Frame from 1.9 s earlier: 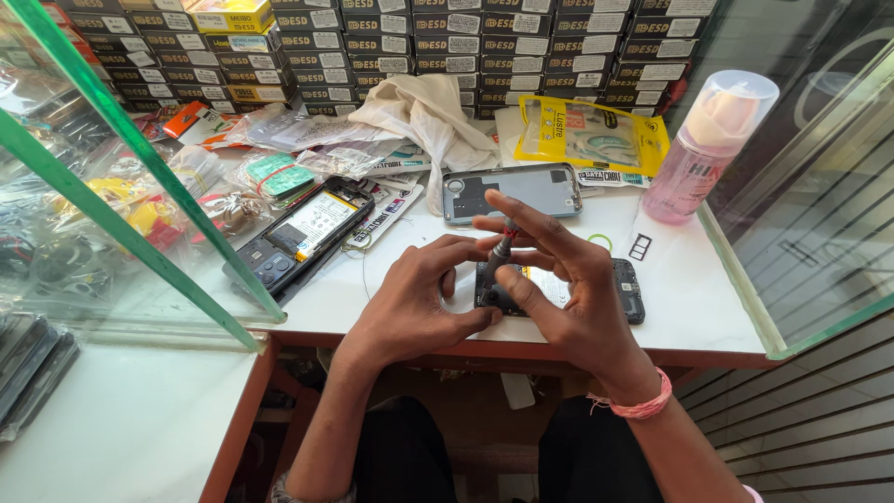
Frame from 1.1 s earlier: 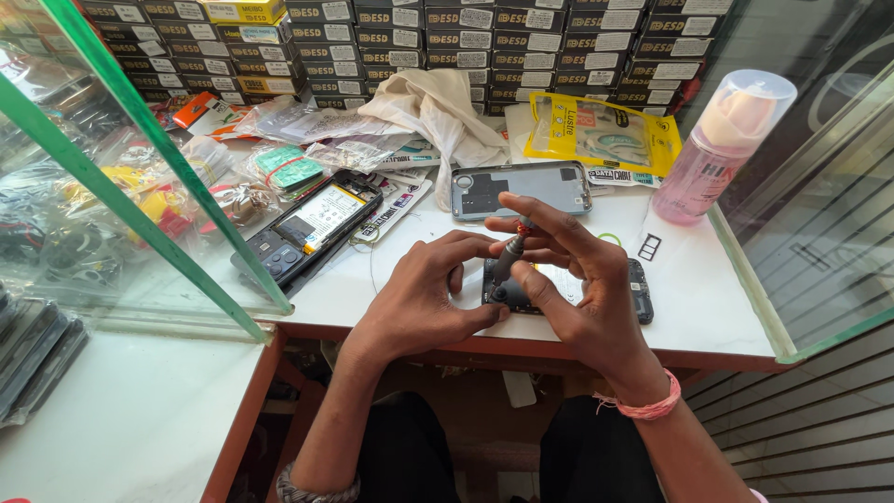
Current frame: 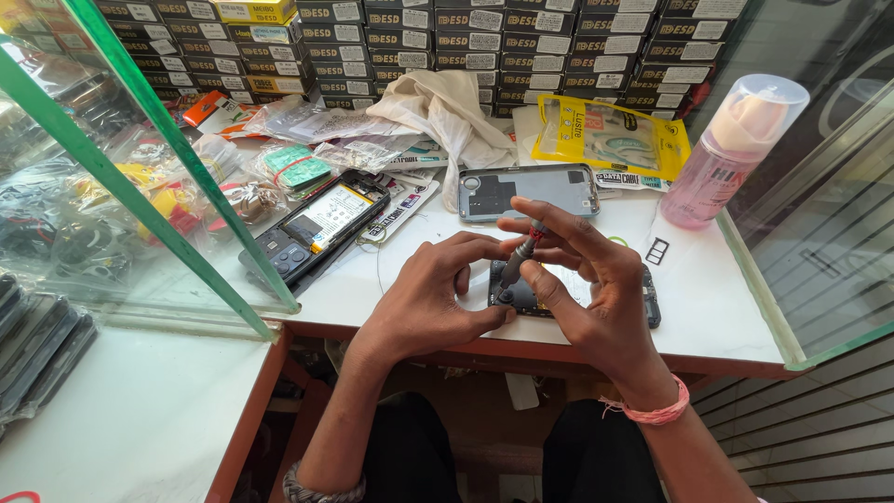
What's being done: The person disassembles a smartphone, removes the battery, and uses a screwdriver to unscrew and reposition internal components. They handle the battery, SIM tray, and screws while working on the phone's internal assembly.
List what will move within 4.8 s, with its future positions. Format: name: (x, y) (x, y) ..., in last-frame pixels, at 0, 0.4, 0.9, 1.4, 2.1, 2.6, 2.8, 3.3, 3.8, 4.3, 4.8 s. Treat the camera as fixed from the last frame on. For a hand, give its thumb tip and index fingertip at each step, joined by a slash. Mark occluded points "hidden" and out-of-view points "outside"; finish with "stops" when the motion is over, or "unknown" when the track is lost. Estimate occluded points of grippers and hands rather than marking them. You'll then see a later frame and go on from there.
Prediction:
left hand: (505, 319)/(509, 256) (506, 317)/(513, 254) (505, 317)/(513, 253) (511, 318)/(515, 254) (514, 318)/(518, 254) (510, 319)/(518, 249) (511, 319)/(515, 255) (500, 318)/(512, 240) (497, 319)/(515, 233) (491, 316)/(507, 241) (492, 316)/(510, 244)
right hand: (522, 268)/(521, 201) (513, 269)/(522, 205) (515, 272)/(523, 208) (514, 275)/(523, 211) (518, 276)/(524, 211) (511, 276)/(517, 206) (500, 280)/(509, 212) (510, 277)/(509, 216) (509, 284)/(508, 202) (496, 286)/(499, 215) (507, 284)/(506, 216)

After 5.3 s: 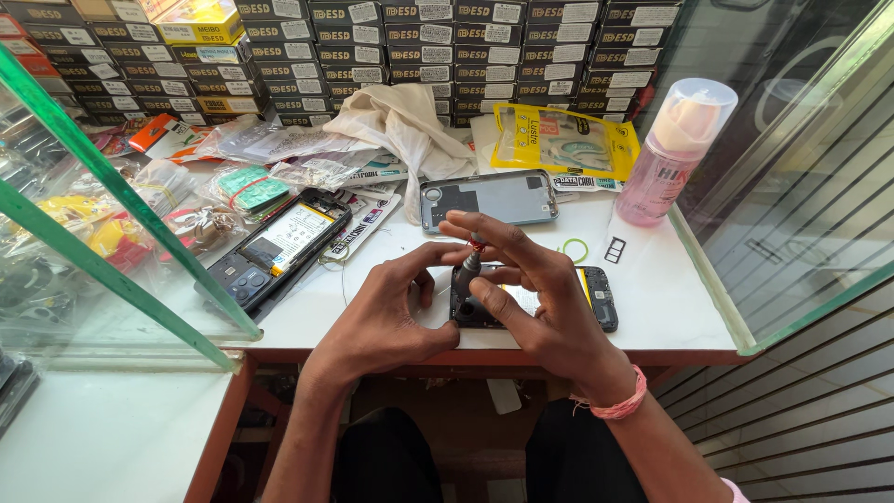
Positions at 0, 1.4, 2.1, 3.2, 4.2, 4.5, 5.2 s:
small precision screwdriver with red and grey handle: (469, 267) (478, 270) (483, 259) (431, 202) (430, 200) (481, 167) (537, 255)
left hand: (450, 329)/(465, 254) (452, 330)/(470, 260) (435, 318)/(452, 240) (359, 247)/(363, 231) (369, 243)/(374, 233) (398, 247)/(402, 242) (477, 324)/(478, 292)
right hand: (471, 288)/(457, 217) (463, 296)/(464, 235) (468, 283)/(480, 198) (425, 209)/(437, 130) (420, 211)/(433, 137) (465, 176)/(494, 110) (537, 248)/(550, 192)

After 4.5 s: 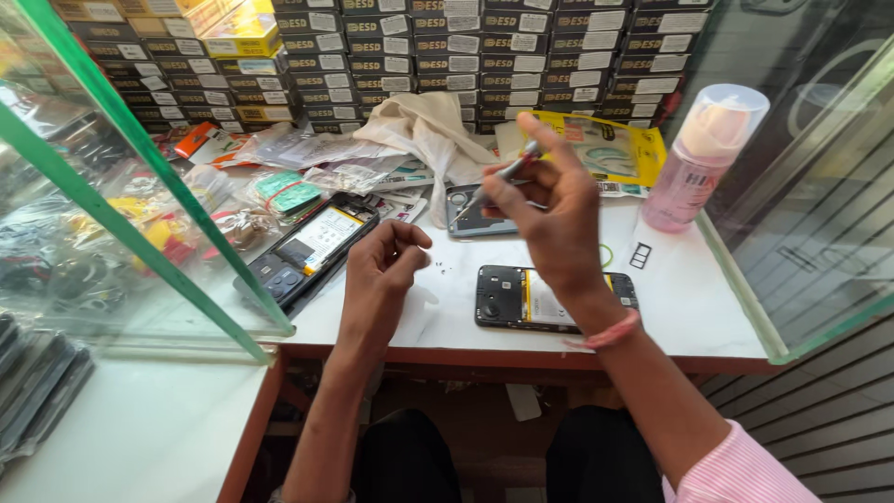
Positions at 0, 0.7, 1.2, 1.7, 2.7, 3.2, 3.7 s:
small precision screwdriver with red and grey handle: (504, 175) (560, 261) (559, 258) (519, 229) stops
left hand: (423, 252)/(427, 247) (500, 328)/(501, 296) (502, 334)/(493, 244) (490, 300)/(474, 270) (477, 295)/(483, 281) stops
right hand: (490, 183)/(518, 119) (560, 254)/(573, 199) (560, 251)/(570, 199) (516, 219)/(532, 178) (522, 223)/(541, 183) stops

